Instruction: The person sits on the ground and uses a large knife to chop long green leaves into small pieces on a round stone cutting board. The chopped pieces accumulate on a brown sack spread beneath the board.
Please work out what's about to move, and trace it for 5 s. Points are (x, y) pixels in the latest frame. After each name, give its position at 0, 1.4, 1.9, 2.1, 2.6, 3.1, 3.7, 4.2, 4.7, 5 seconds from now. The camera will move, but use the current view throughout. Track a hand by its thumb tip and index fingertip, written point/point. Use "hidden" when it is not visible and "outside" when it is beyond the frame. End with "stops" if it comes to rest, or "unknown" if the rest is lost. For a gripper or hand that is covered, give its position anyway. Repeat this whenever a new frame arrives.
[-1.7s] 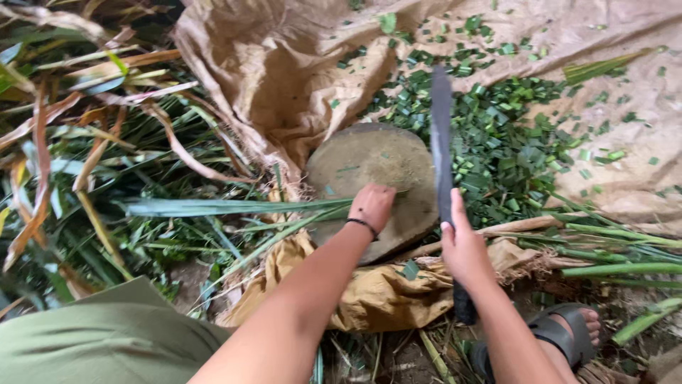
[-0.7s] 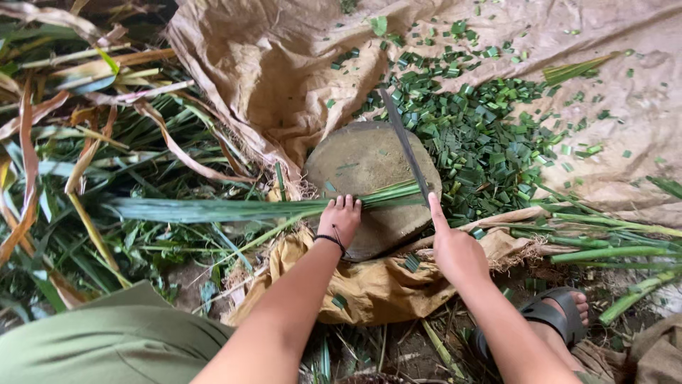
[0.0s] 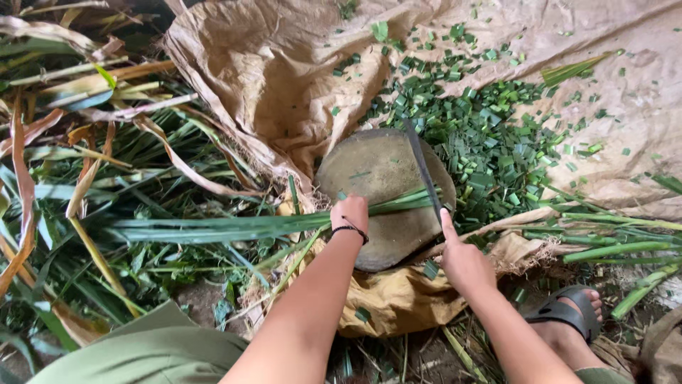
large dark knife: (429, 187) (426, 171) (404, 190) (403, 195) (395, 186) (380, 170) (423, 193) (487, 172) (434, 175) (432, 171)
bunch of long green leaves: (282, 224) (263, 241) (260, 243) (255, 244) (255, 244) (255, 241) (244, 237) (281, 215) (280, 218) (286, 216)
left hand: (357, 209)/(359, 211) (357, 218)/(356, 216) (355, 220)/(354, 218) (354, 219)/(353, 218) (355, 220)/(355, 216) (355, 218)/(353, 216) (354, 222)/(351, 216) (407, 194)/(404, 188) (420, 188)/(409, 176) (384, 214)/(373, 185)
right hand: (449, 253)/(449, 209) (436, 253)/(444, 213) (423, 268)/(420, 222) (426, 264)/(426, 216) (415, 252)/(418, 210) (400, 252)/(403, 211) (446, 244)/(443, 207) (490, 214)/(502, 179) (461, 239)/(455, 196) (460, 235)/(456, 194)

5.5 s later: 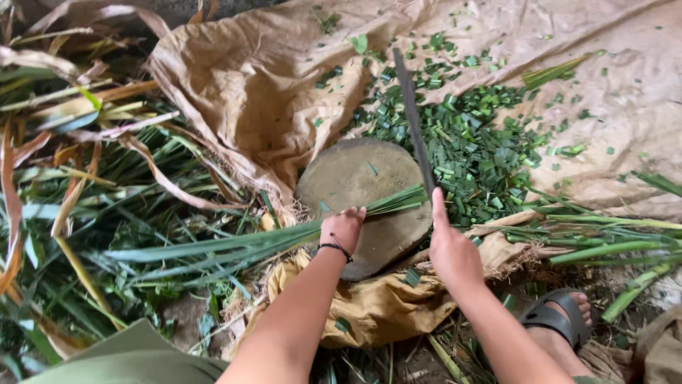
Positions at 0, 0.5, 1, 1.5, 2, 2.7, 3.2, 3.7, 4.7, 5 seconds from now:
large dark knife: (422, 155) (419, 181) (415, 198) (417, 167) (405, 157) (395, 158) (386, 177) (380, 196) (358, 197) (357, 194)
bunch of long green leaves: (277, 238) (280, 243) (278, 245) (277, 244) (270, 240) (261, 241) (260, 242) (256, 242) (250, 242) (248, 241)
right hand: (438, 236)/(441, 191) (444, 243)/(442, 203) (439, 262)/(434, 217) (427, 243)/(433, 202) (416, 231)/(424, 188) (407, 235)/(413, 194) (403, 240)/(407, 200) (402, 252)/(400, 211) (393, 264)/(382, 219) (393, 265)/(381, 221)

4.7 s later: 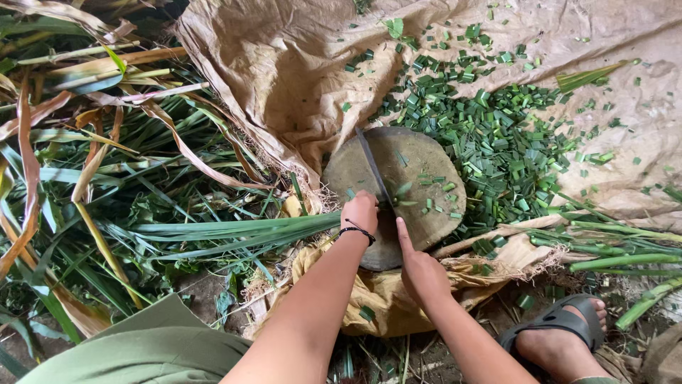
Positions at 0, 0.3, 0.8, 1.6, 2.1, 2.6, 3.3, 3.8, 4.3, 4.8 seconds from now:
large dark knife: (384, 192) (382, 189) (387, 193) (501, 193) (441, 188) (466, 172) (462, 166) (466, 169) (453, 175) (465, 192)
bunch of long green leaves: (266, 229) (265, 228) (269, 219) (279, 218) (291, 225) (305, 225) (300, 234) (304, 228) stops
left hand: (376, 208)/(374, 206) (374, 212)/(375, 211) (346, 223)/(330, 194) (366, 207)/(363, 203) (395, 205)/(392, 195) (398, 219)/(401, 211) (393, 224)/(400, 213) (391, 219)/(393, 218) (389, 225)/(397, 211) (385, 213)/(387, 204)
right hand: (415, 262)/(408, 216) (414, 263)/(405, 218) (415, 259)/(407, 214) (500, 232)/(512, 197) (472, 257)/(466, 212) (481, 237)/(489, 196) (475, 245)/(482, 200) (478, 243)/(485, 200) (470, 252)/(471, 205) (472, 245)/(475, 260)

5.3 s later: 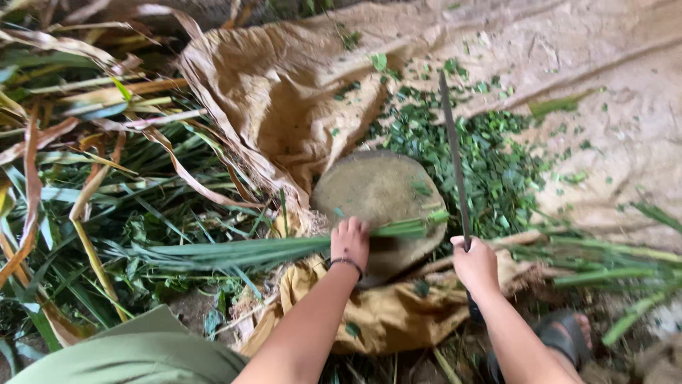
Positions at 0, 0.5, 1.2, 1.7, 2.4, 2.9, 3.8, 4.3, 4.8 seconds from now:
large dark knife: (461, 192) (455, 187) (412, 139) (400, 143) (414, 162) (424, 230) (470, 228) (421, 220) (423, 221)
bunch of long green leaves: (290, 247) (276, 244) (272, 241) (284, 231) (276, 235) (267, 230) (286, 224) (287, 228) (287, 240)
left hand: (360, 236)/(361, 228) (333, 236)/(332, 223) (340, 240)/(331, 221) (378, 273)/(373, 216) (349, 289)/(367, 225) (326, 227)/(326, 221) (366, 223)/(370, 219) (368, 224)/(358, 198) (349, 236)/(351, 215)
right hand: (460, 242)/(457, 240) (445, 215)/(449, 217) (409, 161)/(410, 157) (399, 162)/(406, 163) (415, 182)/(421, 183) (430, 250)/(428, 251) (470, 259)/(474, 233) (442, 271)/(442, 237) (438, 261)/(445, 261)

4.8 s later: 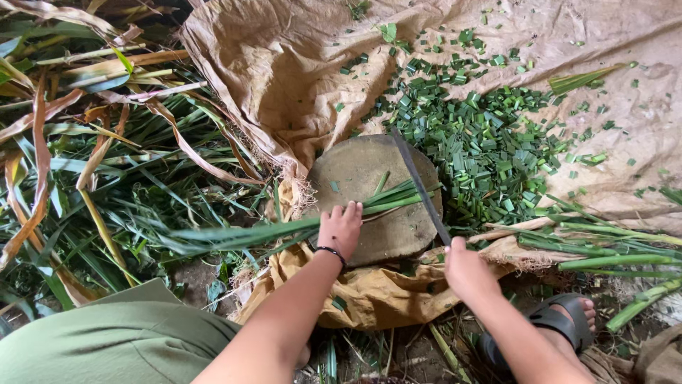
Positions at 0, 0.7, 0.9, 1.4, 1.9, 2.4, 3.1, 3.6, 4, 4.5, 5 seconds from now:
large dark knife: (432, 211) (435, 182) (420, 205) (414, 205) (408, 193) (396, 185) (384, 207) (376, 193) (374, 196) (370, 219) (484, 191)
bunch of long green leaves: (293, 227) (292, 237) (290, 240) (287, 247) (287, 254) (282, 249) (282, 252) (278, 255) (278, 257) (272, 261) (290, 251)
left hand: (355, 225)/(358, 203) (357, 219)/(361, 211) (356, 217)/(360, 212) (348, 217)/(351, 216) (349, 218)/(353, 218) (354, 227)/(354, 211) (346, 227)/(346, 221) (340, 224)/(345, 215) (339, 222)/(338, 220) (336, 228)/(337, 221) (373, 215)/(375, 210)
right hand: (446, 252)/(454, 252) (448, 245)/(454, 204) (446, 267)/(439, 224) (446, 268)/(440, 226) (437, 256)/(435, 215) (422, 256)/(423, 213) (414, 262)/(407, 220) (405, 252)/(401, 210) (405, 260)/(404, 218) (406, 273)/(397, 230) (497, 245)/(503, 205)

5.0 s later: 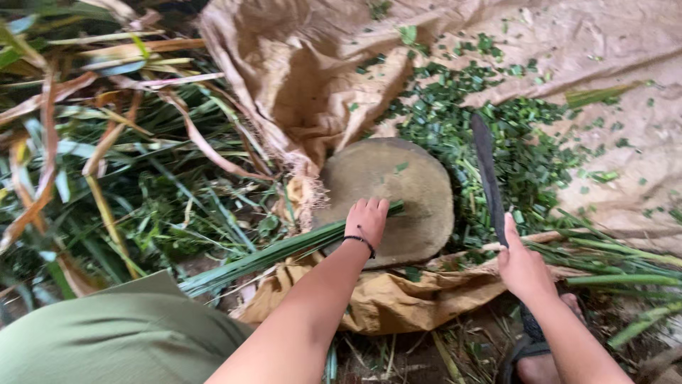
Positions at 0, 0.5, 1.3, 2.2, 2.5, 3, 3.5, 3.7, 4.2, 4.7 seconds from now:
large dark knife: (493, 197) (438, 200) (449, 175) (418, 204) (421, 184) (420, 183) (432, 198) (424, 222) (403, 222) (385, 223)
bunch of long green leaves: (293, 246) (309, 238) (311, 239) (304, 245) (310, 240) (310, 239) (310, 238) (308, 241) (296, 251) (295, 255)
left hand: (379, 215)/(382, 209) (413, 202)/(411, 193) (364, 225)/(369, 214) (365, 228)/(371, 210) (361, 226)/(371, 209) (369, 234)/(363, 224) (361, 221)/(365, 217) (358, 222)/(359, 209) (352, 221)/(358, 220) (349, 223)/(354, 223)
right hand: (503, 252)/(512, 213) (462, 264)/(461, 222) (461, 242)/(469, 199) (438, 261)/(440, 222) (434, 253)/(441, 213) (434, 252)/(442, 211) (448, 258)/(458, 263) (444, 271)/(454, 276) (427, 271)/(435, 271) (412, 276)/(419, 278)

